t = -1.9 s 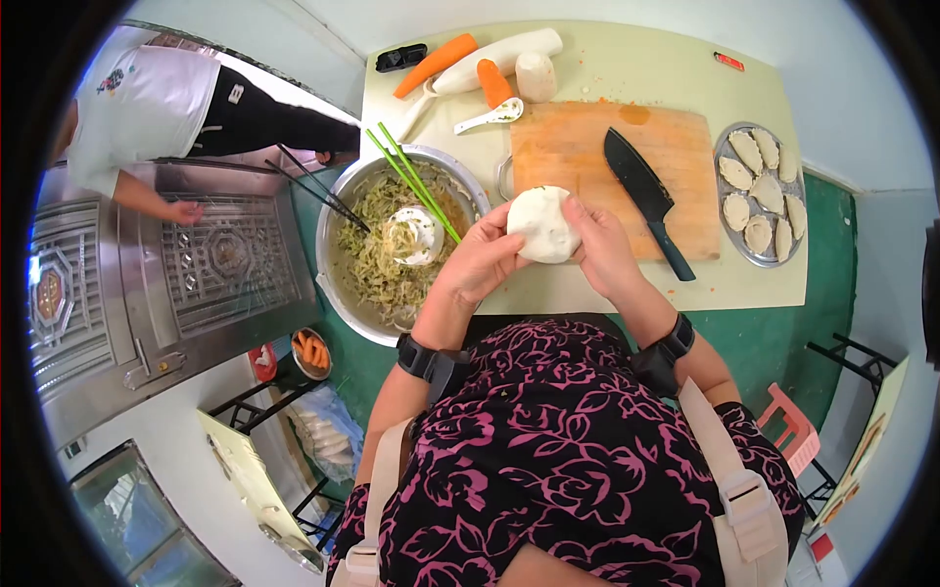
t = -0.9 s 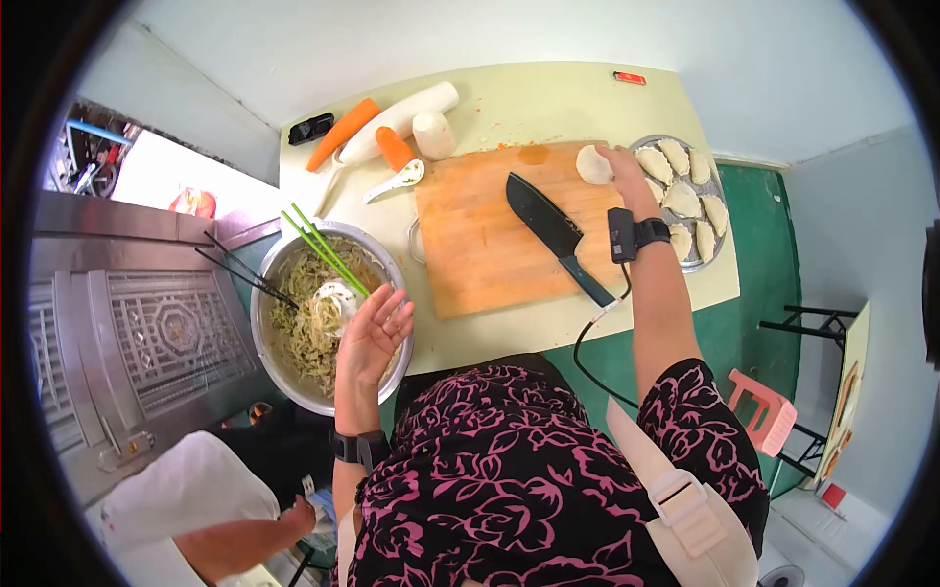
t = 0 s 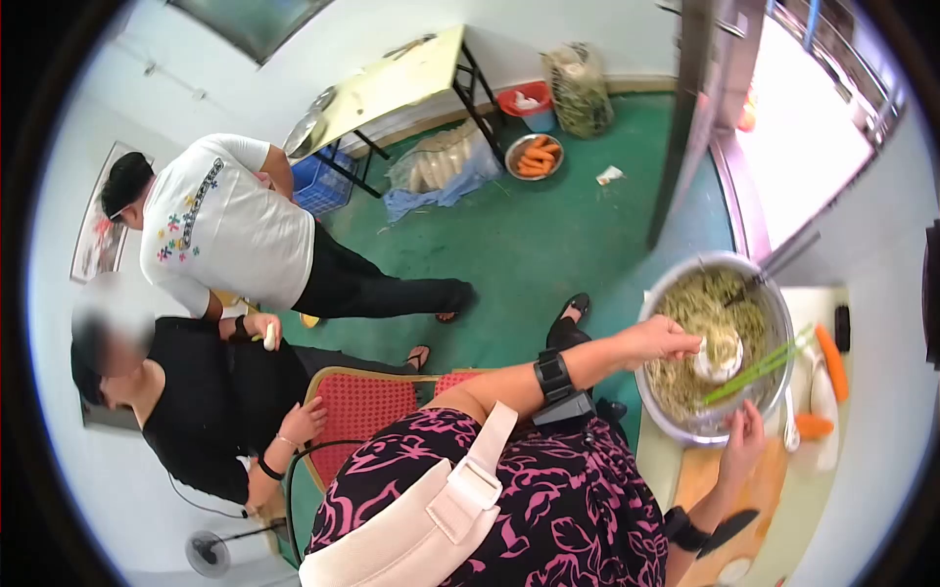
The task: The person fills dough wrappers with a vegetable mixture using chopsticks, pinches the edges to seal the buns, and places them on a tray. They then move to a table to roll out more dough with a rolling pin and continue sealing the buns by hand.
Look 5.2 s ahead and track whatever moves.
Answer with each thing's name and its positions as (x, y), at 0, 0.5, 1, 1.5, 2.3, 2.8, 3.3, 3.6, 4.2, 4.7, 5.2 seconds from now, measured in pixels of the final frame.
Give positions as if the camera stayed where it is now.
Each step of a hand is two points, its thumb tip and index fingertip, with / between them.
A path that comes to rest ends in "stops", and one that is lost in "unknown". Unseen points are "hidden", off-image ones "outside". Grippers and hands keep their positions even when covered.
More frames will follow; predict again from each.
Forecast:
dough wrapper for a pleated bun: hidden hidden hidden hidden (418, 96) (416, 80) (418, 74) (436, 56) (532, 125) (617, 246) (693, 221)
left hand: (695, 348)/(694, 354) (515, 171)/(527, 178) (397, 173)/(405, 175) (388, 160)/(399, 164) (411, 100)/(411, 106) (403, 68)/(404, 71) (412, 67)/(413, 70) (423, 60)/(437, 66) (537, 104)/(551, 122) (637, 231)/(639, 256) (707, 210)/(709, 228)
right hand: (733, 419)/(741, 404) (696, 282)/(702, 268) (507, 137)/(508, 131) (455, 107)/(457, 110) (424, 88)/(430, 79) (425, 88)/(428, 79) (423, 68)/(424, 74) (439, 49)/(441, 52) (546, 119)/(548, 131) (635, 244)/(634, 259) (775, 244)/(791, 275)

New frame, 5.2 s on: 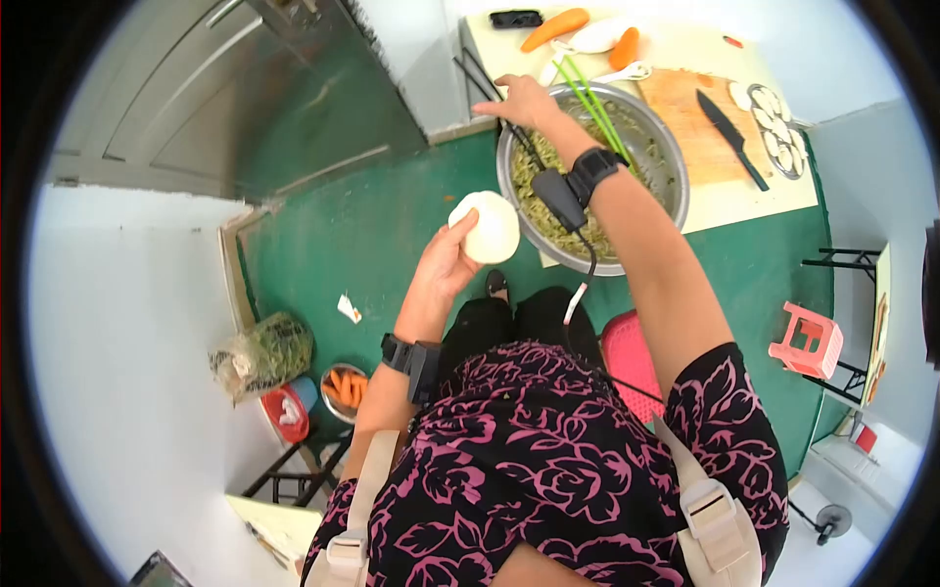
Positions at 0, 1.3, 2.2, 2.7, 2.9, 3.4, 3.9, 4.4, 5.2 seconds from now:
dough wrapper for a pleated bun: (486, 227) (485, 201) (540, 179) (542, 177) (538, 179) (523, 173) (499, 179) (519, 171) (547, 169)
pair of black chopsticks: (498, 103) (631, 180) (659, 184) (653, 208) (665, 206) (675, 191) (627, 185) (658, 195) (671, 201)
left hand: (472, 209)/(486, 204) (450, 184)/(475, 175) (509, 150)/(542, 148) (541, 163)/(543, 157) (538, 166)/(543, 158) (515, 158)/(525, 153) (485, 162)/(495, 156) (501, 148)/(518, 146) (543, 149)/(548, 146)
right hand: (478, 112)/(503, 89) (633, 174)/(628, 173) (688, 185)/(680, 182) (643, 212)/(644, 201) (670, 211)/(671, 202) (684, 188)/(681, 179) (620, 182)/(617, 178) (686, 194)/(677, 194) (689, 201)/(685, 193)

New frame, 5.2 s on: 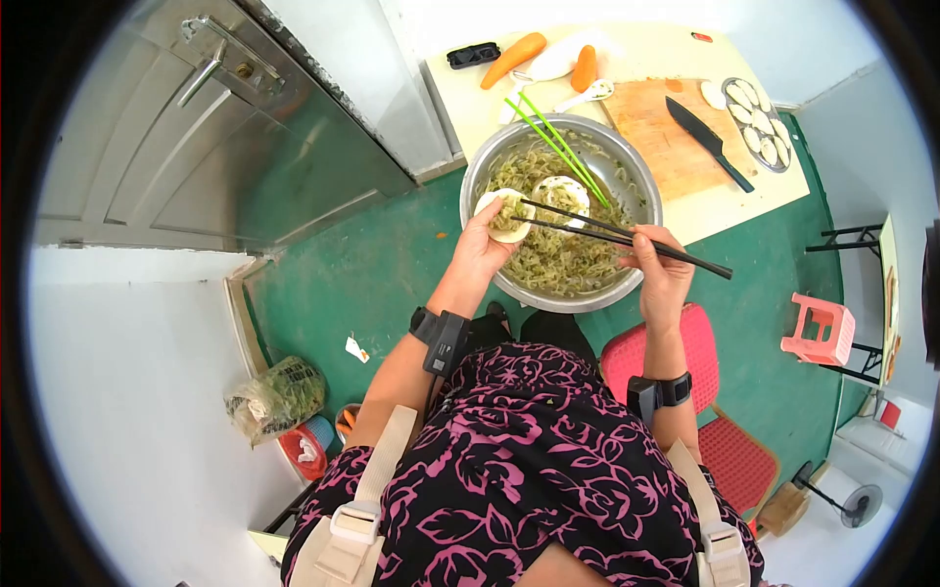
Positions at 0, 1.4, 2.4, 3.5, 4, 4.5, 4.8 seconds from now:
dough wrapper for a pleated bun: (505, 216) (516, 224) (513, 230) (502, 254) (511, 247) (540, 235) (560, 240)
pair of black chopsticks: (623, 239) (623, 253) (646, 252) (659, 245) (660, 204) (672, 187) (676, 184)
left hand: (499, 198)/(505, 192) (501, 205)/(515, 200) (510, 212)/(517, 207) (499, 235)/(508, 229) (506, 229)/(514, 223) (536, 218)/(538, 210) (554, 224)/(555, 215)
right hand: (641, 236)/(637, 228) (642, 246)/(636, 242) (671, 252)/(667, 247) (670, 241)/(669, 241) (674, 191)/(669, 201) (657, 191)/(656, 184) (678, 231)/(673, 222)

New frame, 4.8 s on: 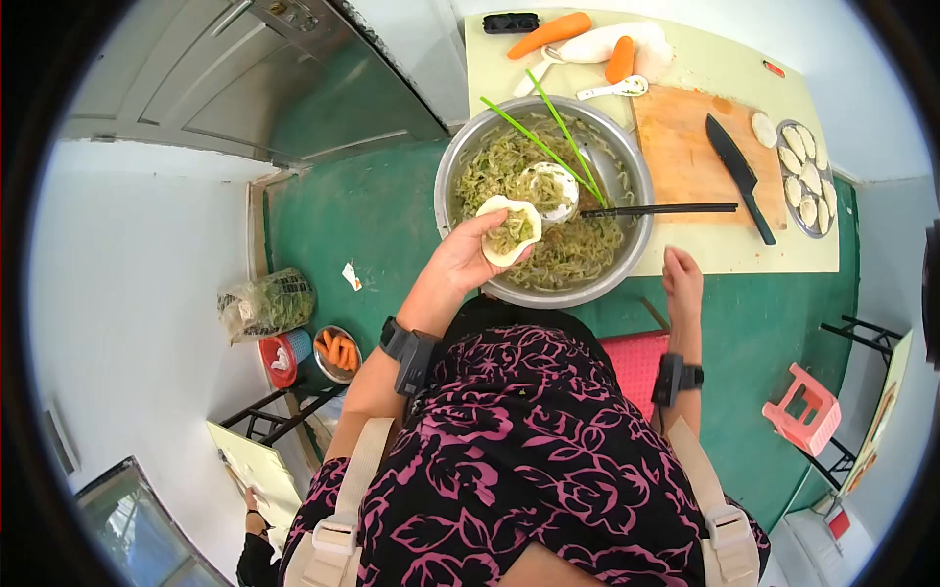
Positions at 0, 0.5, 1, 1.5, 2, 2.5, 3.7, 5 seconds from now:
left hand: (503, 213)/(514, 203) (513, 221)/(528, 206) (507, 222)/(523, 207) (523, 233)/(525, 214) (520, 237)/(526, 220) (513, 227)/(524, 218) (511, 227)/(517, 215) (505, 221)/(512, 213)
right hand: (664, 258)/(664, 246) (551, 259)/(548, 224) (544, 252)/(543, 229) (553, 246)/(556, 231) (538, 244)/(538, 223) (541, 246)/(542, 230) (526, 231)/(528, 205) (525, 240)/(527, 226)

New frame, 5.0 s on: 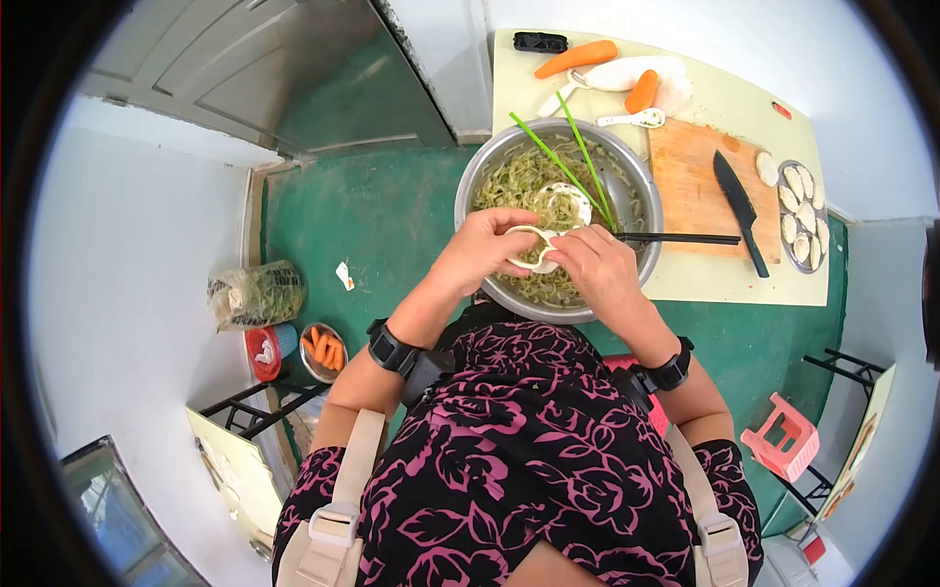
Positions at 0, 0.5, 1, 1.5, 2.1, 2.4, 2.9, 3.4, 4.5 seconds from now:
dough wrapper for a pleated bun: (533, 249) (534, 247) (535, 251) (548, 249) (558, 255) (560, 240) stops
left hand: (537, 237)/(542, 230) (533, 239)/(544, 227) (537, 238)/(545, 229) (545, 235)/(553, 230) (554, 233)/(561, 226) (550, 222)/(566, 212) (553, 224)/(570, 216) (551, 227)/(569, 224) (556, 229)/(575, 210)
right hand: (555, 257)/(559, 244) (549, 259)/(559, 247) (551, 256)/(560, 244) (559, 259)/(571, 249) (571, 251)/(578, 241) (576, 239)/(579, 239) (573, 254)/(577, 241) (582, 253)/(583, 245) (580, 246)/(585, 244)

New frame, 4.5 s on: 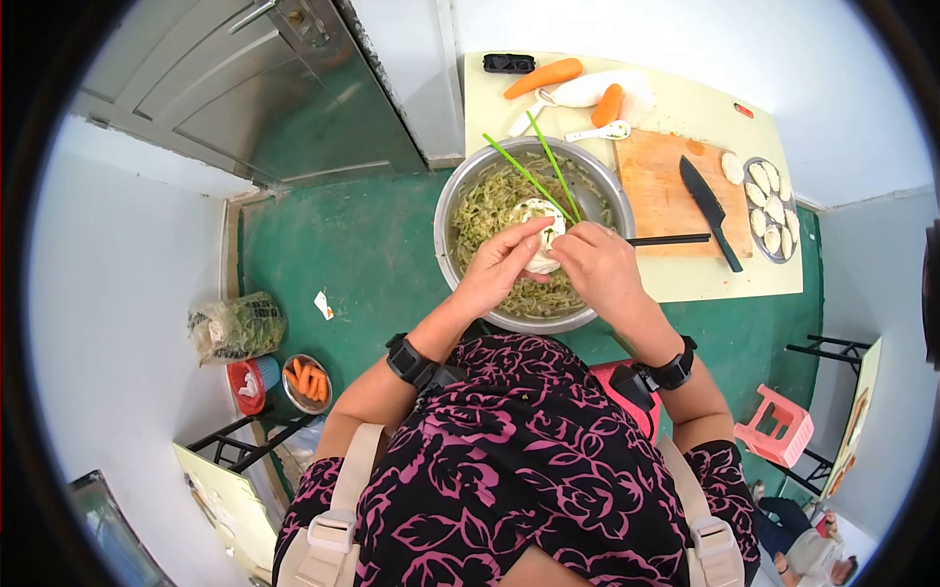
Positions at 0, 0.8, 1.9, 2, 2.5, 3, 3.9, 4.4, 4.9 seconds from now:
dough wrapper for a pleated bun: (543, 254) (537, 256) (531, 244) (529, 245) (524, 241) (519, 239) (516, 259) (511, 267) (390, 341)
left hand: (535, 239)/(552, 220) (527, 232)/(535, 206) (523, 220)/(547, 221) (526, 218)/(547, 223) (513, 210)/(542, 217) (500, 221)/(530, 214) (511, 217)/(533, 252) (494, 233)/(530, 246) (362, 315)/(391, 296)
right hand: (560, 253)/(564, 251) (554, 254)/(558, 241) (555, 255)/(555, 248) (555, 256)/(553, 248) (545, 246)/(545, 236) (542, 247)/(541, 239) (544, 267)/(535, 258) (533, 270)/(525, 259) (384, 373)/(354, 320)

